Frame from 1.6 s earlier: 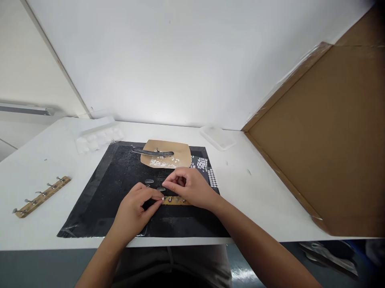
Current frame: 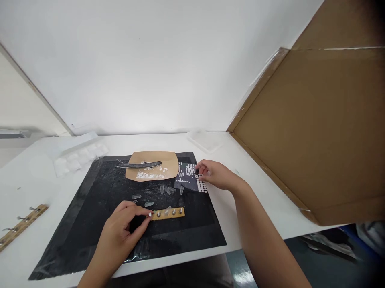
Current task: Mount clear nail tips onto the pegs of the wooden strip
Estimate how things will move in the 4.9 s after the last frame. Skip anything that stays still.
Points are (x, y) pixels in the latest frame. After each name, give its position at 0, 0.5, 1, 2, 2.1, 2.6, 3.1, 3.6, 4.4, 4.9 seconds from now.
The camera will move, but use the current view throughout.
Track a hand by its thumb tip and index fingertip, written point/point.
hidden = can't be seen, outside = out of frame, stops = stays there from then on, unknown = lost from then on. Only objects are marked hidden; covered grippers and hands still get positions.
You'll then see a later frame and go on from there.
clear sheet of white adhesive tabs: (202, 185) (202, 185) (200, 187) (199, 188) (199, 187) (199, 185) (194, 186) (198, 187) (195, 177) (175, 179)
left hand: (148, 217)/(150, 213) (148, 217)/(150, 212) (148, 216)/(149, 212) (138, 218)/(142, 211) (133, 210)/(140, 208) (151, 185)/(150, 183) (149, 193)/(151, 186) (150, 194)/(152, 189) (148, 193)/(153, 189) (157, 184)/(160, 183)
right hand: (200, 178)/(197, 171) (199, 180)/(197, 174) (198, 182)/(197, 176) (201, 178)/(198, 175) (201, 179)/(198, 174) (201, 177)/(197, 176) (197, 177)/(196, 175) (197, 179)/(194, 174) (191, 170)/(192, 169) (182, 177)/(188, 175)

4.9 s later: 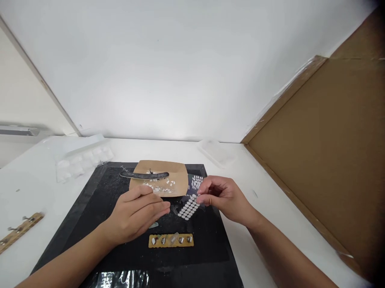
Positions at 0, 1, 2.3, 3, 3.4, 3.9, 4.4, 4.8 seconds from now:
clear sheet of white adhesive tabs: (189, 207) (170, 215) (170, 211) (207, 194) stops
small white adhesive tab: hidden hidden hidden (168, 196) (172, 201) (175, 207) (177, 209) (176, 212)
left hand: (165, 205)/(168, 206) (171, 215)/(177, 211) (168, 214)/(174, 214) (164, 199)/(166, 197) (170, 203)/(170, 201) (174, 209)/(174, 207) (176, 213)/(177, 212) (163, 202)/(173, 199)
right hand: (195, 200)/(201, 196) (181, 211)/(182, 217) (180, 213)/(179, 218) (216, 185)/(217, 186) (193, 196)/(191, 192) (177, 210)/(178, 206) (177, 209)/(179, 211) (178, 209)/(180, 214)

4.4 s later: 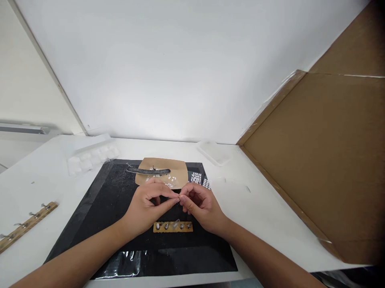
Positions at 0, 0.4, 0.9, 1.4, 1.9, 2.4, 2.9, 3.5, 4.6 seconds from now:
small white adhesive tab: (179, 197) (178, 200) (172, 220) (168, 227) (167, 229) (168, 228) (168, 229) stops
left hand: (179, 200)/(179, 199) (167, 191)/(176, 188) (163, 249)/(166, 220) (163, 236)/(162, 230) (165, 234)/(161, 229) (163, 246)/(162, 230) (164, 240)/(162, 232) stops
right hand: (180, 196)/(181, 199) (180, 197)/(182, 202) (172, 219)/(173, 220) (170, 228)/(171, 229) (170, 228)/(170, 229) (172, 229)/(172, 230) (171, 230)/(171, 231) (171, 230)/(172, 231) (169, 231)/(170, 227)

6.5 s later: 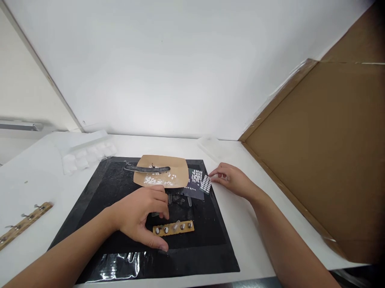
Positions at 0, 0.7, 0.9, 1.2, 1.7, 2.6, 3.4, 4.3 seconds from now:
clear sheet of white adhesive tabs: (206, 184) (204, 183) (204, 183) (204, 181) (204, 179) (201, 177) stops
small white adhesive tab: hidden hidden hidden hidden hidden (211, 176) (186, 222) (184, 226)
left hand: (166, 255)/(167, 224) (166, 250)/(165, 221) (166, 250)/(166, 221) (167, 249)/(165, 220) (166, 247)/(166, 216) (167, 248)/(165, 217) (167, 252)/(166, 219) (168, 253)/(165, 221)
right hand: (210, 178)/(210, 178) (213, 180)/(213, 181) (213, 181)/(214, 182) (213, 180)/(215, 182) (214, 178)/(215, 182) (211, 174)/(214, 176) (191, 223)/(191, 222) (189, 224)/(195, 225)

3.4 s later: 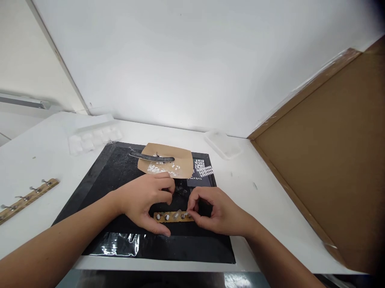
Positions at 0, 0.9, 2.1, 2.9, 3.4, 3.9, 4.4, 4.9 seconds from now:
left hand: (167, 237)/(167, 207) (168, 239)/(166, 209) (163, 249)/(165, 210) (164, 245)/(163, 209) stops
right hand: (193, 213)/(192, 212) (190, 214)/(197, 216) (188, 214)/(184, 208) (188, 215)/(185, 216) (187, 215)/(185, 218) (190, 207)/(190, 208) (217, 168)/(216, 170) (212, 171)/(213, 173)

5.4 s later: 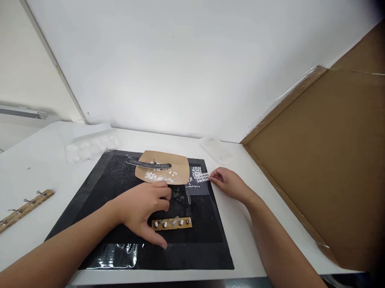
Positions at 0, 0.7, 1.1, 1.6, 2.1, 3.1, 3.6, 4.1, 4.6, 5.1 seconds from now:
right hand: (209, 177)/(211, 179) (211, 177)/(215, 181) (213, 176)/(215, 178) (213, 173)/(216, 174) (204, 187)/(206, 183) (193, 216)/(195, 219) (189, 220)/(193, 223) (189, 221)/(194, 223) (189, 220)/(194, 222) (189, 216)/(192, 218)

